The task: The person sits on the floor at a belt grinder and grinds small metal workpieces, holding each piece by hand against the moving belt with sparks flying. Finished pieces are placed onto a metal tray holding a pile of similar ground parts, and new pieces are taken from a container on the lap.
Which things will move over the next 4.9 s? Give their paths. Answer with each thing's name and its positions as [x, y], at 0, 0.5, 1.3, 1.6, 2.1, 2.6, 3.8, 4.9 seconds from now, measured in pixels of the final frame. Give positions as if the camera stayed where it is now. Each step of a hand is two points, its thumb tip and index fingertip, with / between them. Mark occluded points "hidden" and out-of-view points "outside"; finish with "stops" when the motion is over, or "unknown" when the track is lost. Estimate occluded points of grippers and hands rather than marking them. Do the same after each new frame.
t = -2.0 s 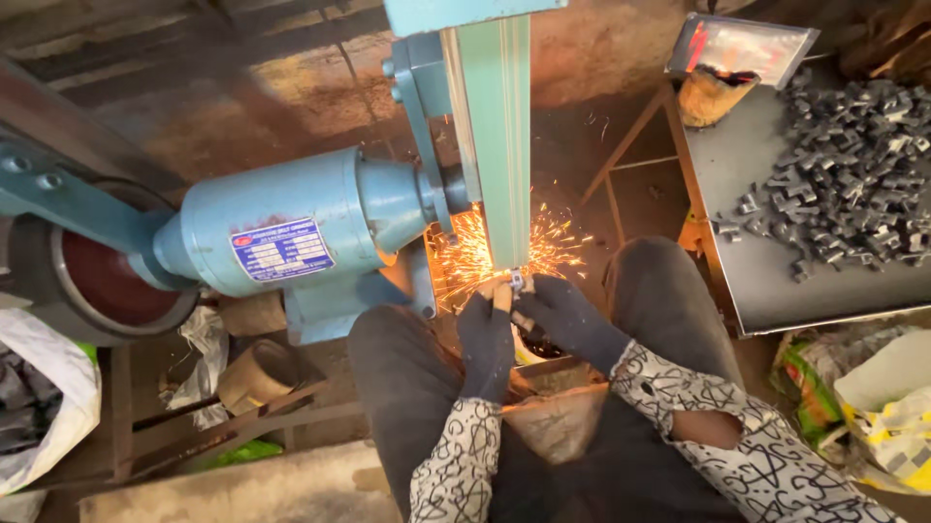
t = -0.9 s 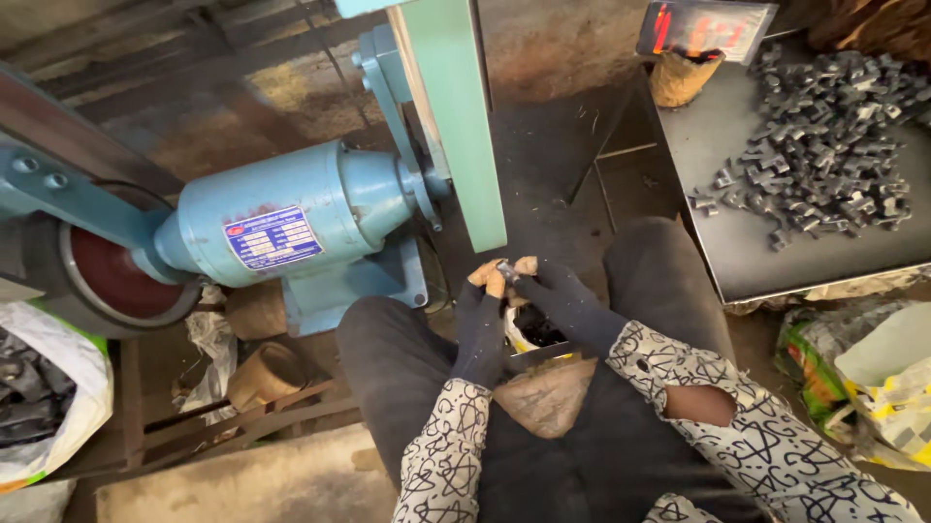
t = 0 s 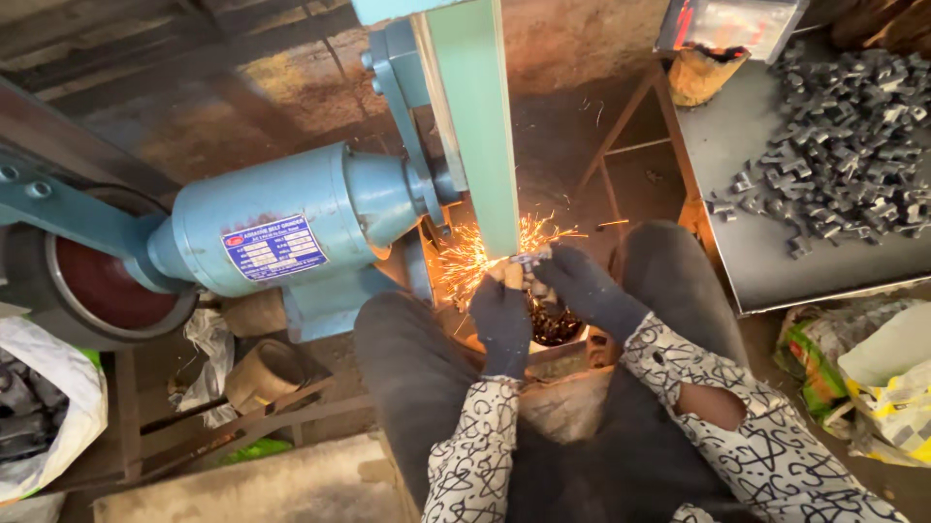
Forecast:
small metal workpiece: [528, 261] [531, 278] [527, 260] [555, 258] hidden hidden hidden hidden
small metal workpiece: [722, 208] [722, 208] [722, 208] [722, 208] [718, 175] [536, 284] [514, 267] [511, 261]
left hand: [513, 268]/[516, 260] [511, 280]/[515, 271] [516, 270]/[527, 271] [529, 286]/[537, 290] [563, 316]/[552, 310] [506, 289]/[523, 281] [506, 280]/[514, 268] [497, 269]/[508, 269]
right hand: [540, 268]/[538, 267] [545, 288]/[534, 258] [540, 249]/[534, 257] [587, 255]/[583, 243] [719, 184]/[727, 169] [537, 289]/[525, 273] [523, 289]/[514, 287] [520, 269]/[515, 275]

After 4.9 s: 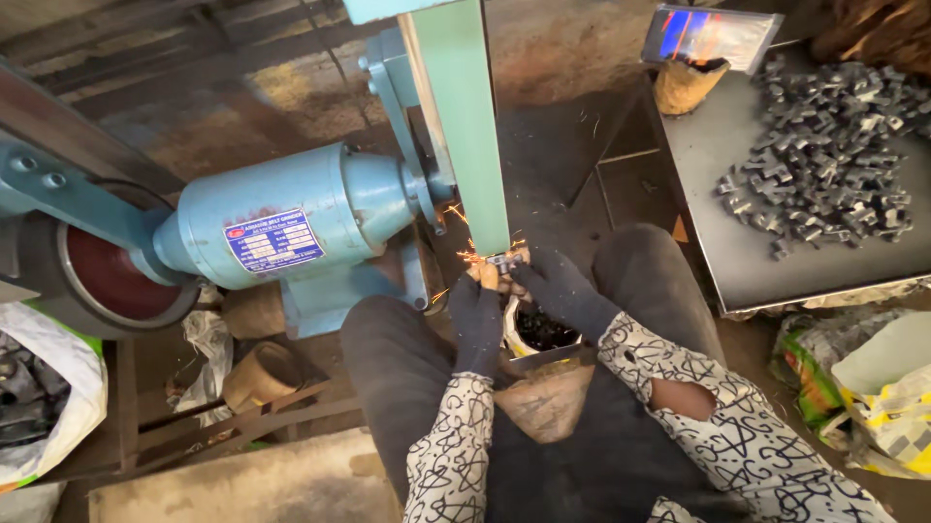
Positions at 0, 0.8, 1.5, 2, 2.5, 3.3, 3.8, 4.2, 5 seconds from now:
small metal workpiece: [503, 261] [520, 278] [519, 256] hidden hidden hidden hidden hidden hidden
left hand: [490, 269]/[501, 269] [505, 282]/[497, 269] [507, 270]/[512, 266] [548, 314]/[533, 309] [524, 277]/[545, 278] [490, 276]/[499, 267] [500, 281]/[502, 271] [507, 275]/[510, 282] [494, 269]/[502, 269]
right hand: [512, 269]/[507, 275] [527, 290]/[523, 276] [528, 260]/[524, 266] [664, 211]/[678, 188] [558, 269]/[549, 254] [504, 285]/[500, 289] [516, 285]/[522, 280] [519, 271]/[518, 274] [518, 273]/[518, 273]

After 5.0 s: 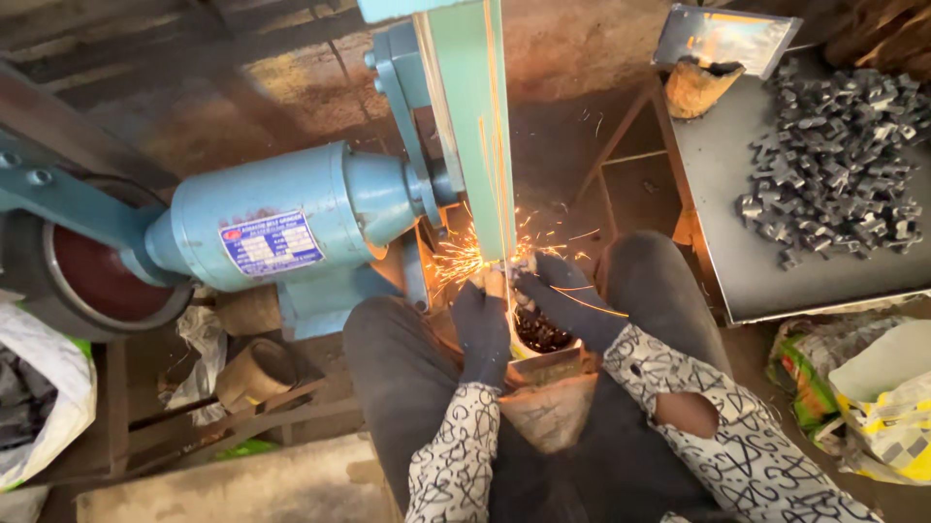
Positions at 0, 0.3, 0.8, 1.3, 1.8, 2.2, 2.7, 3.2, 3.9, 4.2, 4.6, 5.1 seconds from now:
small metal workpiece: [514, 270] [527, 265] [533, 280] [513, 266] [541, 264] hidden hidden hidden hidden hidden hidden hidden
small metal workpiece: hidden hidden hidden hidden hidden hidden [499, 297] [503, 269] [514, 270] [517, 266] [512, 280] [507, 271]
left hand: [497, 272]/[505, 272] [514, 270]/[516, 265] [509, 283]/[511, 274] [502, 269]/[513, 272] [525, 296]/[524, 294] [567, 331]/[555, 328] [477, 287]/[496, 280] [490, 279]/[499, 270] [501, 283]/[502, 274] [504, 283]/[505, 288] [508, 285]/[511, 272] [493, 277]/[499, 272]
right hand: [522, 277]/[521, 277] [537, 278]/[531, 275] [537, 291]/[528, 271] [521, 266]/[518, 272] [577, 258]/[572, 245] [714, 216]/[709, 206] [522, 296]/[517, 298] [506, 293]/[501, 294] [516, 288]/[513, 290] [521, 279]/[516, 275] [523, 296]/[519, 287] [522, 277]/[525, 274]

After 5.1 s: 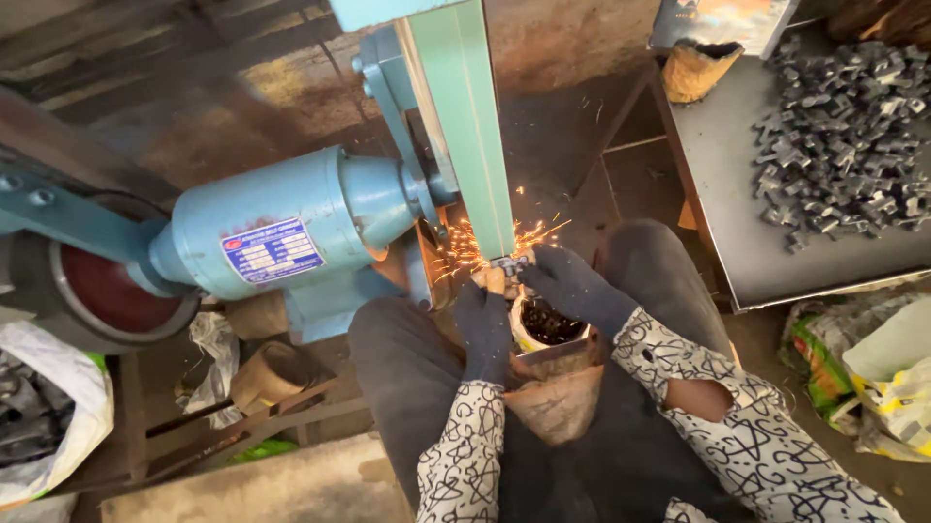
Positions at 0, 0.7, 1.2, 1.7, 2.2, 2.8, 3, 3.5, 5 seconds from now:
small metal workpiece: [509, 266] [536, 279] [522, 269] [528, 249] hidden hidden hidden hidden hidden
small metal workpiece: hidden hidden hidden hidden hidden [498, 295] [507, 299] [506, 265] [514, 269]
left hand: [496, 273]/[501, 268] [520, 288]/[525, 273] [504, 280]/[507, 271] [512, 267]/[522, 268] [564, 328]/[547, 327] [488, 276]/[502, 274] [497, 292]/[497, 282] [496, 275]/[506, 267] [502, 274]/[513, 265]
right hand: [525, 272]/[528, 268] [553, 284]/[543, 264] [526, 275]/[523, 283] [535, 251]/[528, 255] [716, 183]/[738, 159] [541, 280]/[544, 265] [515, 316]/[513, 322] [513, 285]/[512, 287] [522, 278]/[515, 279]

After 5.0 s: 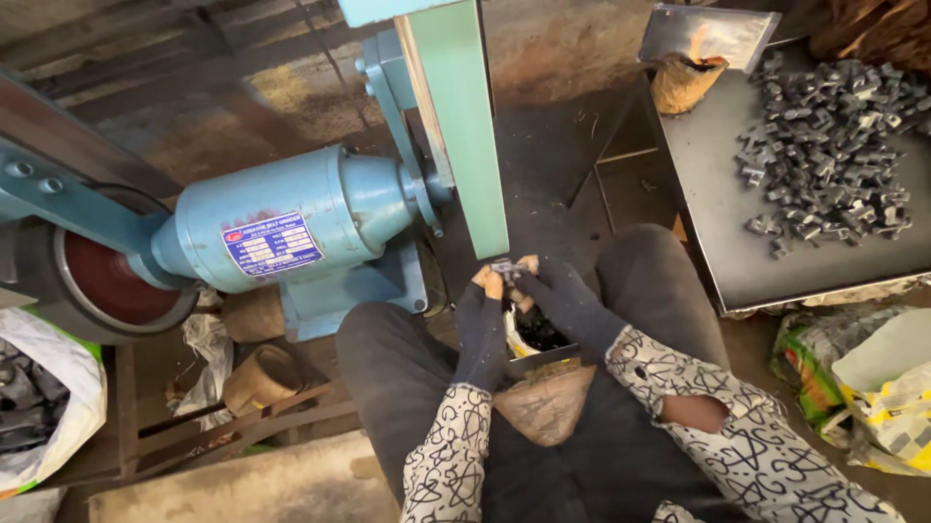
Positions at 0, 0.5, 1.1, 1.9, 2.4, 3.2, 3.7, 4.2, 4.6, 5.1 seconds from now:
small metal workpiece: [508, 270] [527, 260] [519, 276] [521, 254] hidden hidden hidden hidden hidden hidden
small metal workpiece: hidden hidden hidden hidden hidden [499, 304] [505, 267] [511, 261] [513, 263] [503, 263]
left hand: [496, 275]/[507, 267] [512, 272]/[514, 270] [504, 287]/[498, 275] [508, 283]/[510, 286] [552, 306]/[547, 301] [487, 280]/[496, 275] [494, 274]/[505, 273] [502, 274]/[505, 276] [508, 279]/[505, 265] [492, 271]/[503, 267]
right hand: [515, 279]/[508, 280] [539, 268]/[534, 269] [524, 286]/[521, 291] [533, 265]/[531, 258] [700, 181]/[710, 175] [499, 316]/[496, 309] [506, 284]/[505, 291] [516, 275]/[509, 274] [525, 278]/[522, 270] [515, 272]/[511, 272]

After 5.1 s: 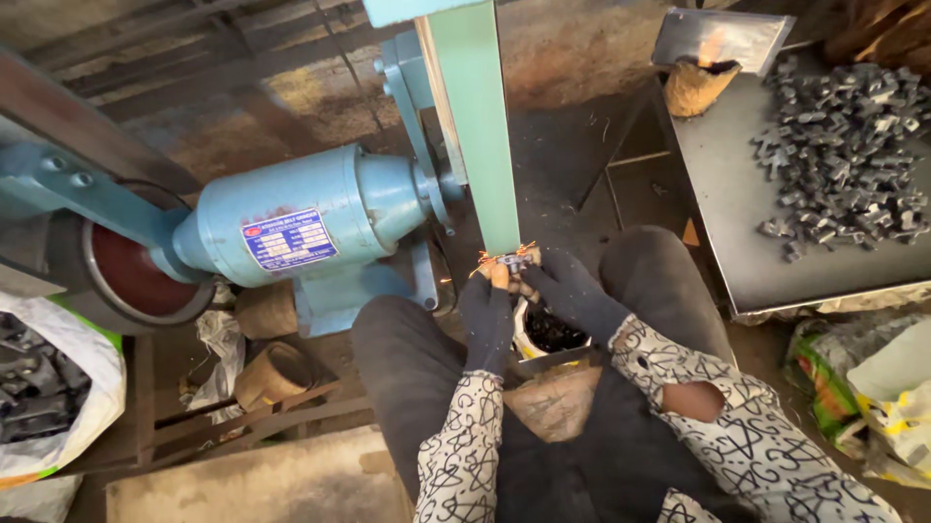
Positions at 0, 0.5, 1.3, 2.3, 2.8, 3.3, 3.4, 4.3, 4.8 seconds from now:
small metal workpiece: [514, 263] [538, 260] [518, 261] hidden hidden hidden hidden hidden hidden
small metal workpiece: hidden hidden hidden hidden hidden [511, 280] [507, 268] [521, 260] [521, 274]
left hand: [502, 271]/[513, 267] [527, 272]/[521, 269] [509, 268]/[518, 267] [567, 325]/[557, 319] [497, 284]/[509, 273] [491, 281]/[501, 273] [491, 276]/[502, 267] [514, 277]/[518, 281] [513, 279]/[518, 268]
right hand: [526, 272]/[521, 272] [551, 269]/[544, 268] [524, 264]/[520, 269] [723, 173]/[737, 169] [518, 305]/[519, 303] [510, 295]/[501, 302] [510, 288]/[499, 292] [527, 276]/[523, 278] [529, 286]/[529, 280]

